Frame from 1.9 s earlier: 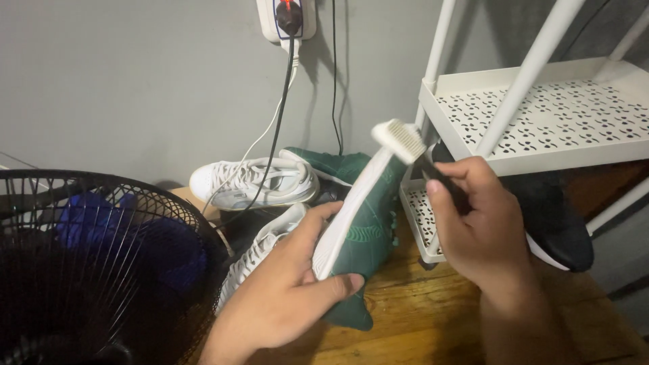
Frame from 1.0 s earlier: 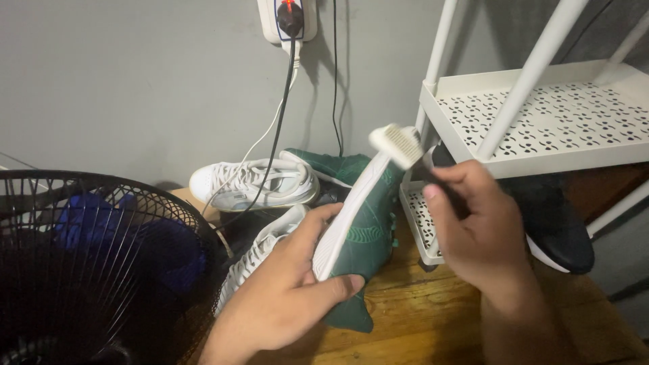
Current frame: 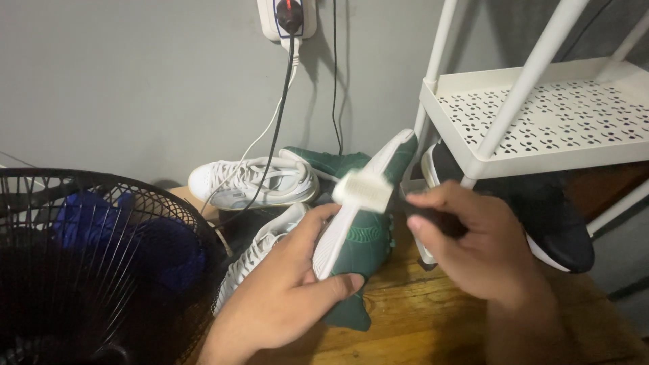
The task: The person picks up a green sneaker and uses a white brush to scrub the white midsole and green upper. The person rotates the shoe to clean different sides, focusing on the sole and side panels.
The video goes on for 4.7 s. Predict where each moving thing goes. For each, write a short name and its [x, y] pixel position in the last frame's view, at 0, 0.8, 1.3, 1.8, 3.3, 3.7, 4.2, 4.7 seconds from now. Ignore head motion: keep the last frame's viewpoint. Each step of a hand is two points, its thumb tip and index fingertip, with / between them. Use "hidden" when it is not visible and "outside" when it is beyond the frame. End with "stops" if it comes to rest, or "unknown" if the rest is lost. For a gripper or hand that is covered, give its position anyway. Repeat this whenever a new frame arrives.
green sneaker with white sole: [361, 229] [362, 227] [359, 224] [359, 225] [359, 225] [358, 223] [361, 215] [358, 226]
white brush with black handle: [387, 200] [409, 159] [400, 177] [389, 191] [394, 180] [391, 186] [411, 157] [382, 174]
left hand: [358, 280]/[349, 213] [357, 279]/[353, 213] [356, 279]/[350, 211] [356, 279]/[351, 211] [356, 279]/[349, 212] [355, 277]/[345, 204] [357, 276]/[347, 199] [380, 270]/[347, 179]
right hand: [416, 224]/[406, 207] [429, 192]/[429, 184] [426, 202]/[420, 192] [416, 218]/[405, 202] [419, 207]/[418, 189] [423, 208]/[414, 193] [427, 188]/[425, 179] [394, 201]/[384, 198]

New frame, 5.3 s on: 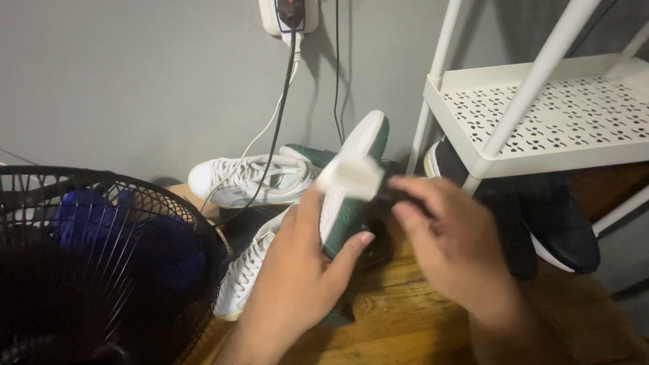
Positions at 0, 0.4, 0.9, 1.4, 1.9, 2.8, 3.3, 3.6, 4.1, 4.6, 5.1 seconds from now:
white brush with black handle: [377, 188] [411, 157] [392, 176] [391, 172] [415, 152] [411, 154] [401, 166] [403, 165] [396, 169] [413, 159] [399, 176]
right hand: [399, 209]/[393, 187] [430, 188]/[428, 168] [417, 204]/[404, 180] [413, 206]/[404, 177] [433, 185]/[421, 165] [431, 188]/[420, 170] [429, 195]/[410, 180] [430, 192]/[411, 179] [418, 204]/[404, 178] [435, 191]/[426, 174] [428, 205]/[411, 183]

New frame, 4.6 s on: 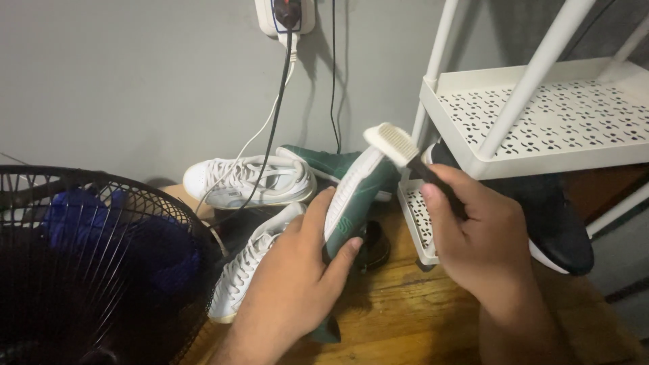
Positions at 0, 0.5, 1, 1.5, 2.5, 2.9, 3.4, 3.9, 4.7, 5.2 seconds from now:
white brush with black handle: [411, 159] [397, 176] [402, 164] [416, 151] [408, 159] [395, 176] [394, 175] [418, 153] [420, 155] [399, 178]
right hand: [432, 191]/[423, 175] [425, 205]/[408, 183] [426, 201]/[413, 177] [435, 185]/[424, 172] [430, 195]/[418, 174] [425, 203]/[403, 193] [421, 208]/[401, 198] [437, 188]/[432, 166] [446, 186]/[432, 167] [426, 206]/[407, 192]

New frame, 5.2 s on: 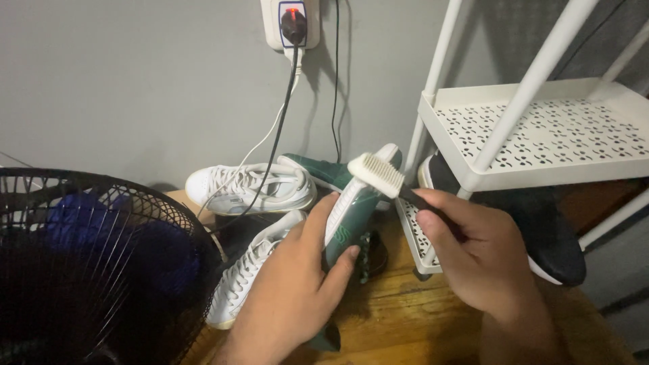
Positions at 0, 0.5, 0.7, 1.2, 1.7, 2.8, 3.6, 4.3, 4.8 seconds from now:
white brush with black handle: [399, 189] [418, 165] [418, 169] [384, 204] [407, 181] [421, 172] [401, 195] [419, 178] [406, 188]
left hand: [353, 250]/[335, 194] [354, 251]/[342, 195] [355, 250]/[341, 195] [354, 251]/[339, 192] [359, 252]/[342, 192] [351, 252]/[334, 195] [368, 254]/[340, 188] [338, 255]/[333, 209] [337, 253]/[330, 218]
right hand: [424, 217]/[406, 203] [437, 200]/[423, 183] [440, 200]/[430, 180] [410, 233]/[393, 213] [430, 213]/[426, 189] [444, 205]/[441, 187] [427, 229]/[422, 204] [439, 213]/[436, 192] [432, 227]/[430, 204]

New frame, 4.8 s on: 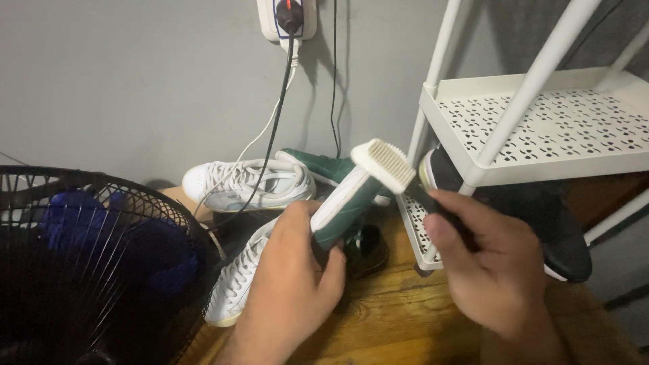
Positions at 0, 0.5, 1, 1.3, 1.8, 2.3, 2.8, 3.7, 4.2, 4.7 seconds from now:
green sneaker with white sole: [347, 216] [344, 225] [349, 218] [349, 214] [349, 218] [345, 229] [350, 219] [363, 236] [361, 227] [368, 233]
white brush with black handle: [406, 181] [378, 206] [395, 182] [400, 175] [392, 182] [372, 208] [397, 188] [379, 219] [398, 207] [373, 213]
left hand: [335, 248]/[328, 213] [337, 248]/[330, 215] [342, 243]/[334, 206] [343, 244]/[334, 206] [344, 242]/[333, 203] [342, 244]/[334, 212] [346, 245]/[334, 205] [345, 242]/[324, 225] [361, 234]/[333, 197] [352, 230]/[307, 177]
right hand: [432, 221]/[430, 198] [406, 237]/[391, 223] [416, 217]/[407, 199] [417, 213]/[411, 188] [415, 217]/[402, 199] [399, 236]/[386, 215] [420, 230]/[413, 203] [410, 247]/[396, 225] [425, 240]/[425, 211] [401, 243]/[398, 213]

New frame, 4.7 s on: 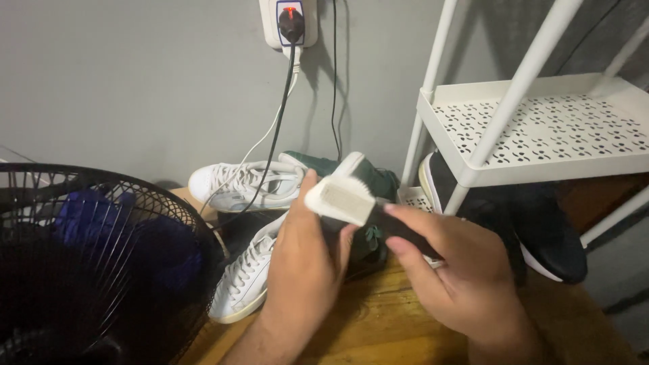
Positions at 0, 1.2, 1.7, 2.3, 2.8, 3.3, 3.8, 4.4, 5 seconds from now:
green sneaker with white sole: [365, 231] [344, 205] [347, 203] [346, 205] [348, 203] [347, 201] [337, 218] [357, 193] [368, 199]
white brush with black handle: [369, 211] [387, 178] [384, 178] [373, 185] [383, 181] [387, 169] [361, 195] [346, 187] [359, 194]
left hand: [350, 228]/[307, 178] [342, 232]/[308, 181] [343, 231]/[306, 177] [343, 228]/[308, 176] [345, 231]/[311, 178] [345, 230]/[320, 187] [327, 249]/[312, 210] [331, 215]/[314, 210] [336, 224]/[321, 206]
right hand: [395, 239]/[392, 211] [400, 217]/[397, 194] [405, 214]/[398, 193] [390, 224]/[393, 195] [403, 220]/[393, 200] [403, 207]/[401, 186] [388, 227]/[375, 208] [361, 214]/[369, 220] [366, 223]/[375, 209]

